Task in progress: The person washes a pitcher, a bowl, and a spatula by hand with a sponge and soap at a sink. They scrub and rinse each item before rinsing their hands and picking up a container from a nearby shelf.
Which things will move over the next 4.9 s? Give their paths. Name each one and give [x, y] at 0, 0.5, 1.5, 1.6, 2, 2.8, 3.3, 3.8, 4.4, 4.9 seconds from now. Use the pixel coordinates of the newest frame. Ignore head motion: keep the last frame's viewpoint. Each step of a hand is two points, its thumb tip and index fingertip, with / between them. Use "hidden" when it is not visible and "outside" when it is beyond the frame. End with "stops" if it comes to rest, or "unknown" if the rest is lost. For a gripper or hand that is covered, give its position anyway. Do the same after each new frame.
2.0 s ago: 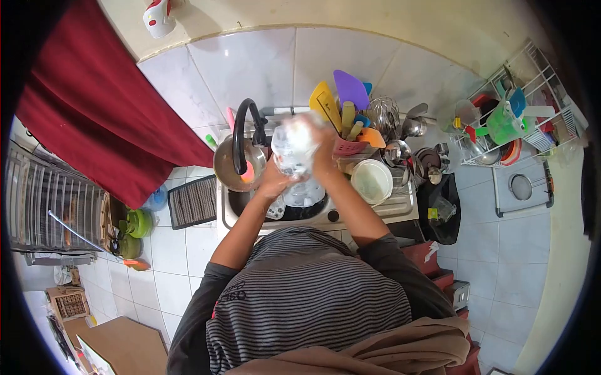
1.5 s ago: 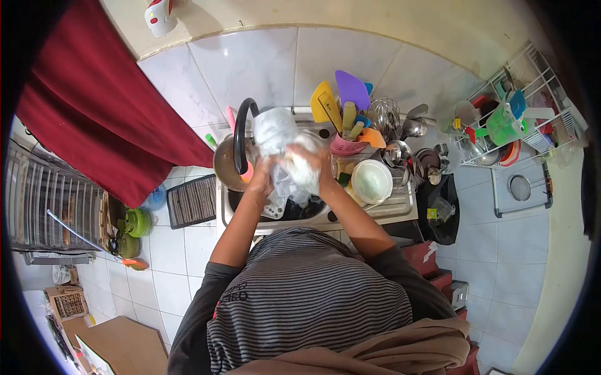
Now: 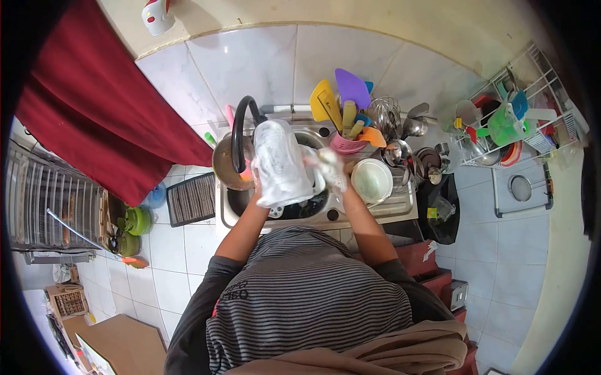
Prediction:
clear plastic pitcher: [282, 163] [294, 152] [274, 139] [278, 138] [285, 144] [295, 146] [293, 167] [277, 170] [293, 160] [293, 135]
yellow and green soapy sponge: [330, 165] [300, 176] [308, 138] [303, 142] [277, 151] [296, 151] [308, 153] [312, 174] [308, 180] [371, 186]
left hand: [254, 160]/[275, 146] [293, 161]/[286, 145] [306, 162]/[268, 128] [308, 163]/[270, 127] [302, 179]/[273, 135] [302, 170]/[279, 132] [282, 157]/[290, 152] [258, 160]/[280, 151] [283, 151]/[302, 153] [270, 179]/[271, 175]
right hand: [312, 155]/[315, 153] [296, 173]/[296, 158] [290, 133]/[300, 118] [285, 144]/[285, 131] [276, 146]/[267, 136] [287, 160]/[279, 154] [299, 155]/[301, 148] [300, 170]/[305, 160] [286, 169]/[285, 156] [361, 182]/[363, 175]

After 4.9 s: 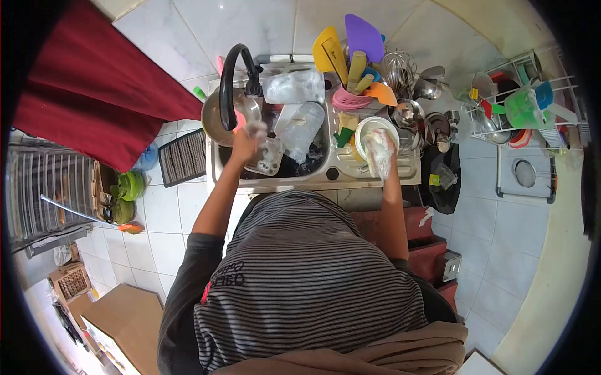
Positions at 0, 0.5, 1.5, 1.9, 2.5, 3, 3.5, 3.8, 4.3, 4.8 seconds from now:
yellow and green soapy sponge: [377, 147] [368, 141] [367, 140] [319, 127] [300, 127] [280, 128] [317, 103] [308, 111] hidden hidden
square metal container: [267, 157] [267, 153] [269, 143] [290, 135] [279, 127] [303, 121] [299, 143] [293, 149] [286, 138] [298, 106]
left hand: [265, 135]/[266, 131] [257, 170]/[260, 167] [242, 130]/[248, 131] [263, 129]/[265, 125] [263, 115]/[273, 111] [267, 119]/[280, 114] [274, 121]/[283, 121] [262, 120]/[268, 119] [275, 129]/[292, 129] [251, 115]/[279, 98]
right hand: [367, 142]/[369, 134] [365, 134]/[366, 137] [365, 131]/[368, 138] [309, 136]/[316, 114] [297, 125]/[302, 110] [278, 132]/[272, 124] [300, 101]/[298, 101] [299, 112]/[297, 103] [309, 121]/[292, 121] [323, 100]/[287, 91]

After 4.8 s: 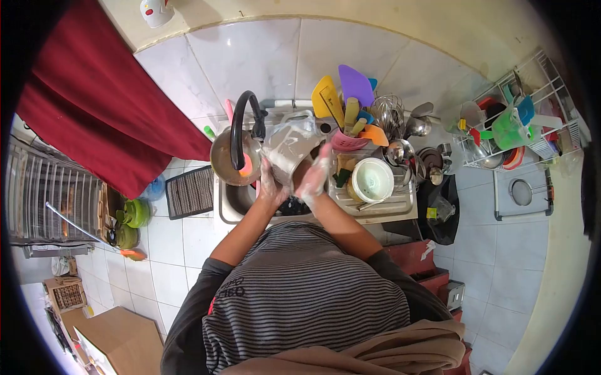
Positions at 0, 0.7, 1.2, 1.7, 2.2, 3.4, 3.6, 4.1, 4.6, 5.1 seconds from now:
yellow and green soapy sponge: hidden hidden [285, 160] [278, 157] [270, 154] [278, 155] [273, 153] [274, 157] [276, 160] [277, 164]
square metal container: [292, 155] [298, 152] [288, 144] [292, 149] [283, 142] [281, 139] [286, 140] [286, 143] [289, 143] [290, 151]
left hand: [258, 157]/[282, 142] [268, 141]/[294, 138] [262, 140]/[281, 130] [266, 139]/[291, 133] [252, 137]/[273, 125] [246, 133]/[270, 120] [255, 131]/[276, 119] [255, 138]/[278, 124] [255, 143]/[280, 129] [258, 148]/[280, 138]
right hand: [320, 144]/[289, 136] [280, 157]/[282, 151] [271, 154]/[264, 143] [280, 161]/[281, 156] [268, 151]/[266, 146] [261, 148]/[257, 135] [275, 142]/[270, 131] [273, 149]/[272, 147] [268, 146]/[265, 141] [264, 154]/[261, 145]

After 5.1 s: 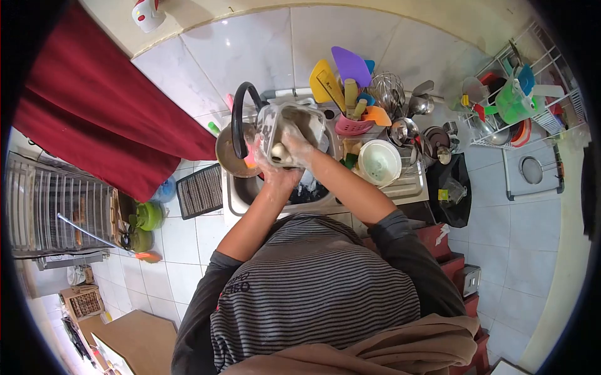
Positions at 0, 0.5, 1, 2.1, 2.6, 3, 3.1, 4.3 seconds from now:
yellow and green soapy sponge: [280, 150] [279, 144] hidden [291, 144] [308, 126] [333, 121] [325, 127] [375, 162]
square metal container: [290, 135] [289, 134] [296, 132] [284, 126] [279, 133] [280, 143] [282, 139] [289, 184]
left hand: [259, 135]/[279, 123] [257, 133]/[281, 119] [266, 128]/[289, 116] [256, 118]/[283, 110] [254, 133]/[285, 125] [258, 141]/[275, 134] [259, 142]/[276, 136] [283, 184]/[283, 178]
right hand: [266, 141]/[263, 133] [271, 148]/[274, 140] [282, 137]/[280, 130] [282, 148]/[277, 138] [293, 148]/[289, 126] [311, 124]/[323, 117] [306, 131]/[317, 121] [373, 164]/[379, 153]

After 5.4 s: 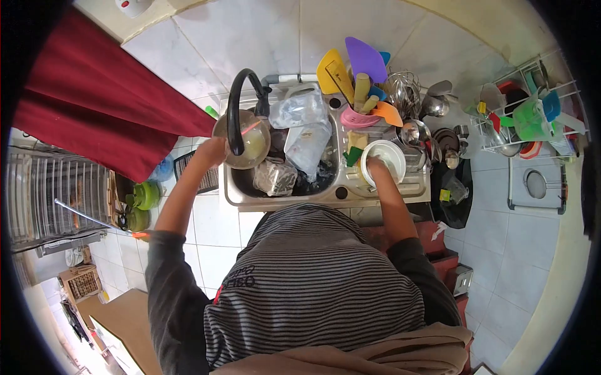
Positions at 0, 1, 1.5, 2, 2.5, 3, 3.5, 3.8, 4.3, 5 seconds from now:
yellow and green soapy sponge: [373, 163] [293, 148] [291, 145] [286, 150] [303, 143] [320, 134] [292, 142] [291, 152] [299, 128] [326, 125]
pink silicone spatula: [239, 135] [284, 170] [278, 177] [280, 180] [280, 178] [276, 173] [284, 172] [282, 173] [280, 168] [274, 168]
left hand: [224, 151]/[223, 149] [288, 168]/[293, 174] [287, 177]/[291, 177] [287, 183]/[291, 184] [285, 186]/[290, 182] [280, 183]/[283, 180] [290, 172]/[296, 172] [290, 173]/[296, 171] [290, 170]/[295, 163] [282, 168]/[290, 162]
right hand: [367, 161]/[371, 160] [285, 157]/[287, 136] [290, 143]/[293, 132] [285, 148]/[283, 123] [299, 147]/[300, 135] [311, 137]/[316, 124] [284, 142]/[288, 123] [288, 148]/[292, 139] [293, 133]/[299, 107] [316, 128]/[328, 112]

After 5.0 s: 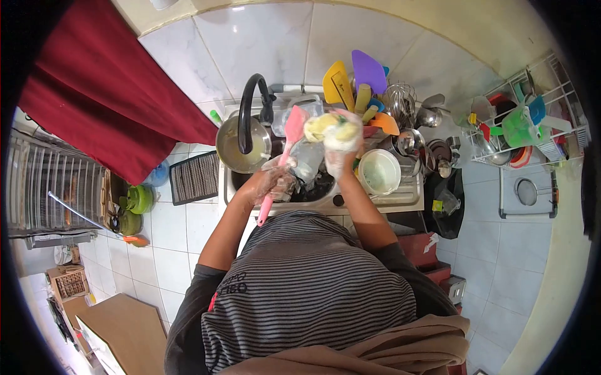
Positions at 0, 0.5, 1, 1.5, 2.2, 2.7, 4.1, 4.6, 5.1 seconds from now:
yellow and green soapy sponge: [331, 129] [307, 134] [318, 123] [314, 116] [371, 144] [370, 171] [306, 132] [322, 142] [316, 137]
pink silicone spatula: [281, 166] [293, 171] [296, 169] [294, 167] [283, 167] [280, 162] [283, 167] [291, 163] [282, 166]
left hand: [288, 168]/[295, 163] [300, 177]/[304, 169] [303, 174]/[303, 179] [300, 176]/[302, 174] [282, 177]/[289, 182] [278, 166]/[279, 170] [289, 168]/[292, 165] [295, 168]/[296, 173] [291, 139]/[295, 145]
right hand: [321, 132]/[333, 117] [298, 139]/[306, 118] [308, 129]/[309, 117] [313, 120]/[311, 110] [364, 139]/[365, 136] [363, 173]/[369, 171] [297, 132]/[300, 120] [311, 132]/[317, 125] [300, 131]/[313, 118]

